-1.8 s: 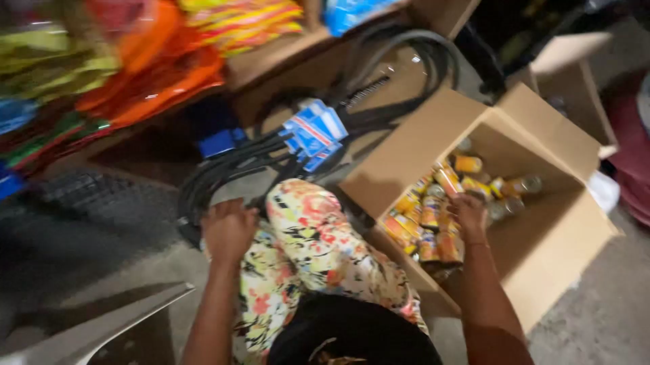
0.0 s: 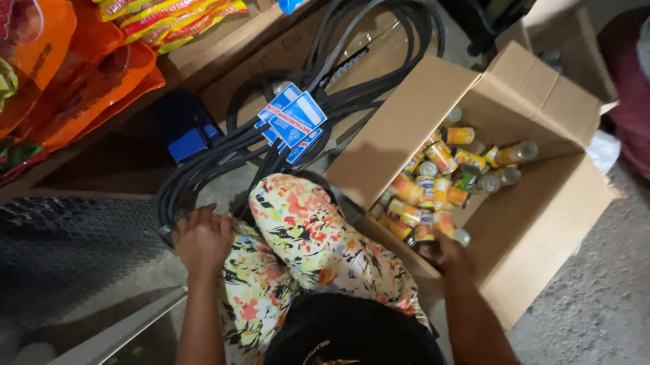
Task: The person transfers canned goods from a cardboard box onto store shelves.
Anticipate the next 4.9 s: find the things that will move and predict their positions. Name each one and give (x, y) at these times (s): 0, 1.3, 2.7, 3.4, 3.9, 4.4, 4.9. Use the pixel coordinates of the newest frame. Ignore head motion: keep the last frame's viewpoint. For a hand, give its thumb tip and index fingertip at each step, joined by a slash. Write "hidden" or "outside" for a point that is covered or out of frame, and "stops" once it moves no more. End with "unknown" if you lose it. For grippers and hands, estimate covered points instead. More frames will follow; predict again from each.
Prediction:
yellow Argentina corned beef can: hidden hidden hidden hidden (412, 198) (359, 209) (325, 201)
orange and yellow labeled can: hidden hidden (465, 202) (445, 194) stops
left hand: (227, 214)/(213, 206) (214, 206)/(203, 196) (286, 202)/(282, 189) (305, 200)/(305, 187) (352, 209)/(358, 208) (349, 185)/(354, 171) (312, 182)/(330, 185)
right hand: (435, 224)/(430, 225) (396, 230)/(399, 227) (474, 222)/(490, 221) (414, 243)/(423, 233) (414, 224)/(432, 195) (380, 240)/(389, 220) (418, 193)/(423, 188)

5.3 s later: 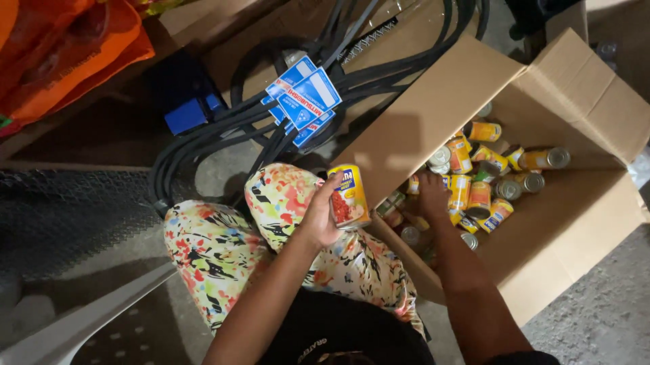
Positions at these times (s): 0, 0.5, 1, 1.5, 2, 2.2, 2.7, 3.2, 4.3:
green and white labeled can: hidden hidden hidden hidden hidden hidden hidden (489, 193) (513, 157)
small yellow labeled can: hidden hidden hidden (422, 186) (450, 208) stops
right hand: (410, 198)/(416, 173) (408, 199)/(418, 177) (402, 192)/(408, 189) (431, 198)/(427, 192) (423, 196)/(412, 191) (391, 195)/(391, 186) (388, 199)/(394, 195) (485, 191)/(495, 199) (396, 203)/(396, 196)

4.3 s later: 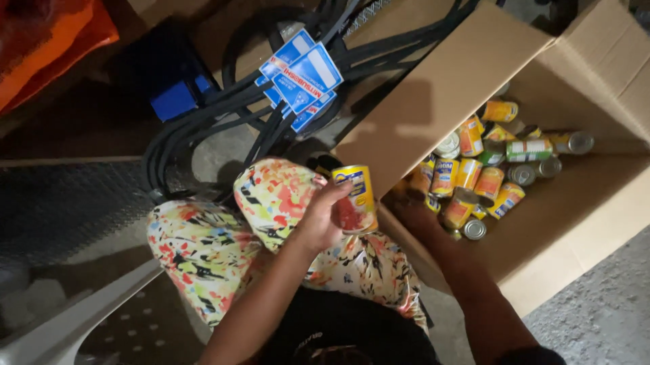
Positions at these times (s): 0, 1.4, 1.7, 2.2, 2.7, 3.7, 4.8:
yellow Argentina corned beef can: hidden hidden hidden hidden hidden (423, 199) outside
right hand: (401, 197)/(402, 190) (462, 210)/(468, 209) (437, 203)/(448, 196) (420, 210)/(426, 197) (409, 214)/(413, 197) (451, 199)/(437, 167) outside

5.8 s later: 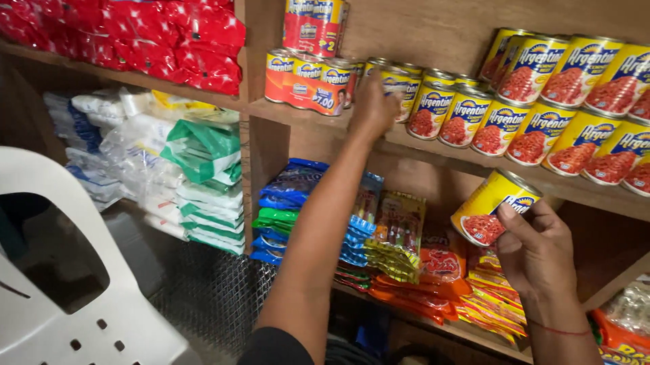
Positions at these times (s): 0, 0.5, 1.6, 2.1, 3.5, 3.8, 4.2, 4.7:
yellow Argentina corned beef can: (384, 89) (369, 85) (373, 96) (373, 96) hidden hidden hidden hidden
yellow Argentina corned beef can: (495, 208) (496, 201) (469, 25) (472, 45) hidden hidden hidden hidden
left hand: (401, 95)/(378, 66) (373, 94)/(366, 57) (485, 44)/(448, 6) (473, 46)/(449, 18) (434, 219)/(437, 200) outside outside outside
right hand: (506, 207)/(510, 181) (507, 201)/(509, 179) (489, 205)/(532, 184) (481, 203)/(528, 185) (521, 262)/(569, 233) outside outside outside

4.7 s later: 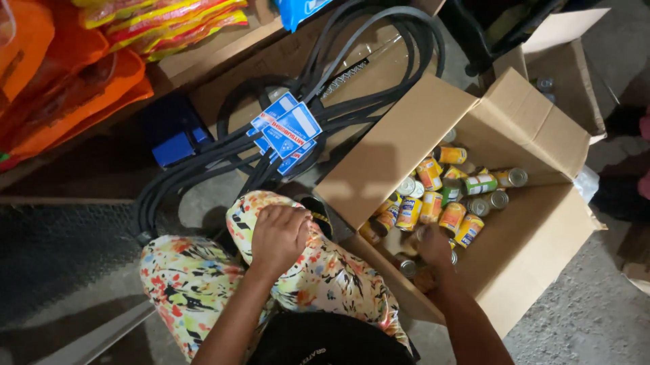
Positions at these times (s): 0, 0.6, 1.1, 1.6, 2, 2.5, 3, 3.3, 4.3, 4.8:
yellow Argentina corned beef can: hidden hidden hidden hidden hidden hidden (415, 207) (403, 218) (326, 183) (338, 192)
left hand: (307, 222)/(306, 215) (310, 226)/(308, 217) (316, 222)/(315, 210) (314, 225)/(313, 213) (318, 225)/(315, 212) (321, 225)/(318, 213) (365, 221)/(372, 220) (370, 226)/(378, 227) (320, 171)/(334, 184) (334, 176)/(337, 192)
right hand: (411, 244)/(422, 229) (390, 203)/(401, 186) (408, 258)/(413, 246) (410, 205)/(411, 191) (405, 206)/(408, 189) (410, 190)/(423, 179) (450, 188)/(409, 175) (435, 193)/(390, 187) (443, 156)/(456, 149) (445, 153)/(464, 148)

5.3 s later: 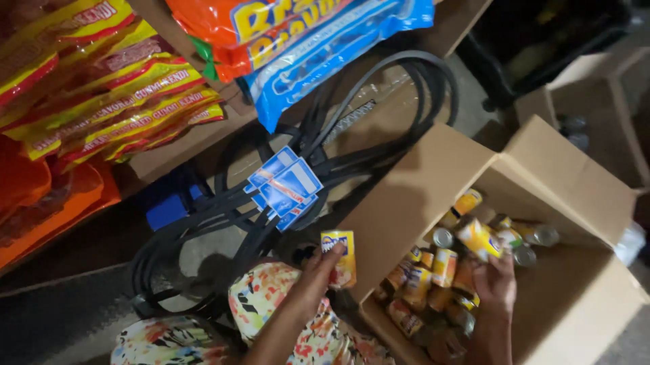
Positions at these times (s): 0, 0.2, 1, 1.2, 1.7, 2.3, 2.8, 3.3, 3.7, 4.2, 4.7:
yellow Argentina corned beef can: (339, 259) (332, 260) (256, 340) (233, 357) outside outside hidden hidden hidden hidden hidden
yellow Argentina corned beef can: (480, 241) (492, 284) (309, 295) (284, 314) (209, 353) outside hidden hidden hidden hidden hidden
left hand: (338, 246)/(348, 248) (333, 250)/(345, 253) (271, 353)/(279, 326) (245, 360)/(251, 329) outside/(127, 349) outside unknown
right hand: (493, 256)/(499, 236) (533, 279)/(511, 255) (319, 276)/(309, 265) (285, 304)/(279, 296) outside/(201, 316) outside unknown

